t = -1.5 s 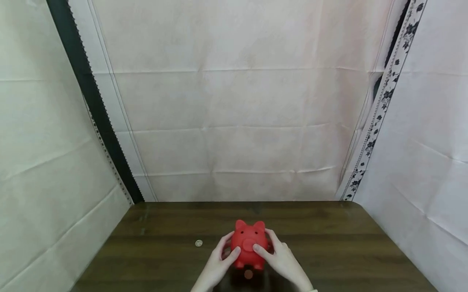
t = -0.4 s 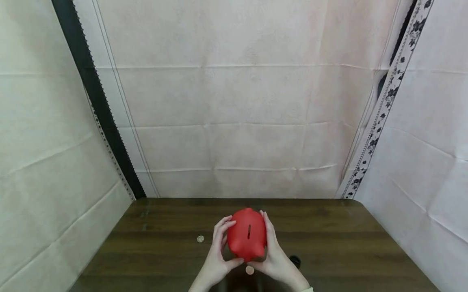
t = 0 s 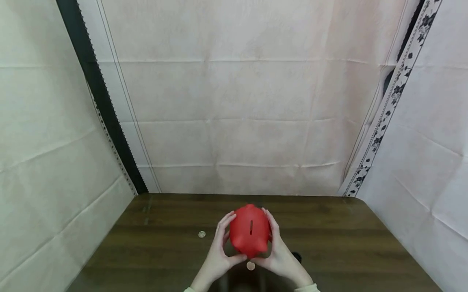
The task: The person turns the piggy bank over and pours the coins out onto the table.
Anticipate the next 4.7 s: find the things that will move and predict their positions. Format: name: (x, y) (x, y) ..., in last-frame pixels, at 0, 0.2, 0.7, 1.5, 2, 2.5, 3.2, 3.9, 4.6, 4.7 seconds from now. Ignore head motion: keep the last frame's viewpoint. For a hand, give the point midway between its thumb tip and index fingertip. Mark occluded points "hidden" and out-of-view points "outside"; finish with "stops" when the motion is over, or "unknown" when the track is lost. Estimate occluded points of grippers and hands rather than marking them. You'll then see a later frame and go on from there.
red piggy bank: (250, 231) (250, 229) (252, 234) (252, 240) (245, 232) (246, 232) (250, 226) (257, 230) (250, 232) (249, 229)
right hand: (256, 234) (260, 230) (260, 226) (259, 231) (251, 235) (253, 237) (259, 226) (268, 224) (256, 233) (255, 233)

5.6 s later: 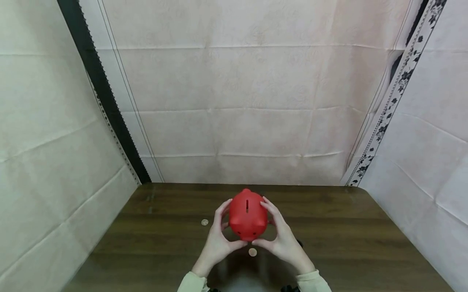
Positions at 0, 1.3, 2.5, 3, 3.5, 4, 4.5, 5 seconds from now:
red piggy bank: (248, 215) (254, 230) (251, 216) (251, 215) (254, 219) (256, 222) (249, 217) (247, 215)
right hand: (254, 223) (261, 221) (258, 223) (258, 222) (262, 217) (263, 217) (255, 221) (255, 223)

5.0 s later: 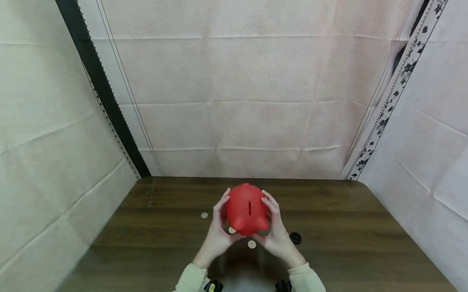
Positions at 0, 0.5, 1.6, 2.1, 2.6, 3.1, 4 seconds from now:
left hand: (237, 215) (238, 215) (238, 211) (247, 217) (247, 216) (240, 215) (233, 208)

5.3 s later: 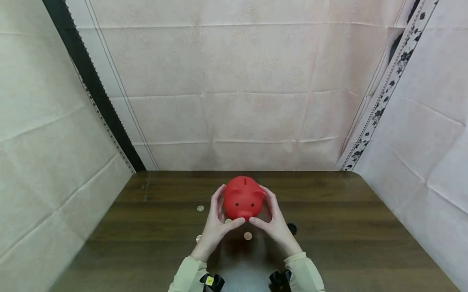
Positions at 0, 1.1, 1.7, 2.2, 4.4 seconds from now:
left hand: (232, 202) (234, 202) (235, 207) (235, 215) (231, 209)
right hand: (253, 202) (253, 203) (249, 211) (243, 212) (249, 200)

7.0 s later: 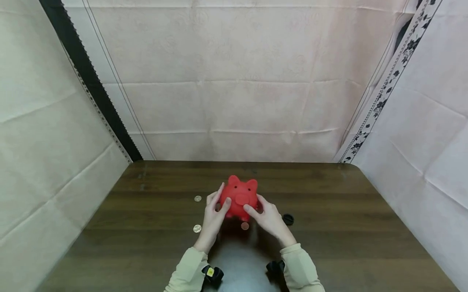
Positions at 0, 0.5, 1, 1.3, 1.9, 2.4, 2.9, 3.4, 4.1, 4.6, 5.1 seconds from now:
red piggy bank: (240, 198) (245, 199) (244, 194) (245, 194) (240, 195) (244, 195) (246, 194) (250, 194) (252, 190) (249, 194) (249, 192)
left hand: (226, 190) (229, 192) (233, 195) (234, 201) (231, 200) (235, 199) (241, 199) (244, 199) (243, 198) (242, 199) (237, 197)
right hand: (246, 200) (252, 198) (250, 195) (253, 200) (247, 202) (250, 200) (251, 199) (253, 201) (257, 195) stops

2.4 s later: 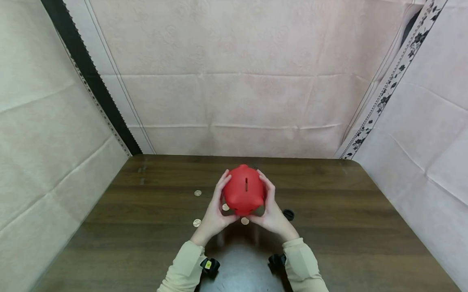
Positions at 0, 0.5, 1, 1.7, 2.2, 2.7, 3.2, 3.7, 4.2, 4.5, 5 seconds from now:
red piggy bank: (244, 191) (246, 190) (250, 190) (252, 186) (249, 190) (249, 188) (241, 188) (239, 185) (239, 181) (240, 182) (239, 192)
left hand: (235, 195) (241, 195) (244, 196) (243, 194) (242, 195) (237, 193) (234, 191) (233, 189) (232, 187) stops

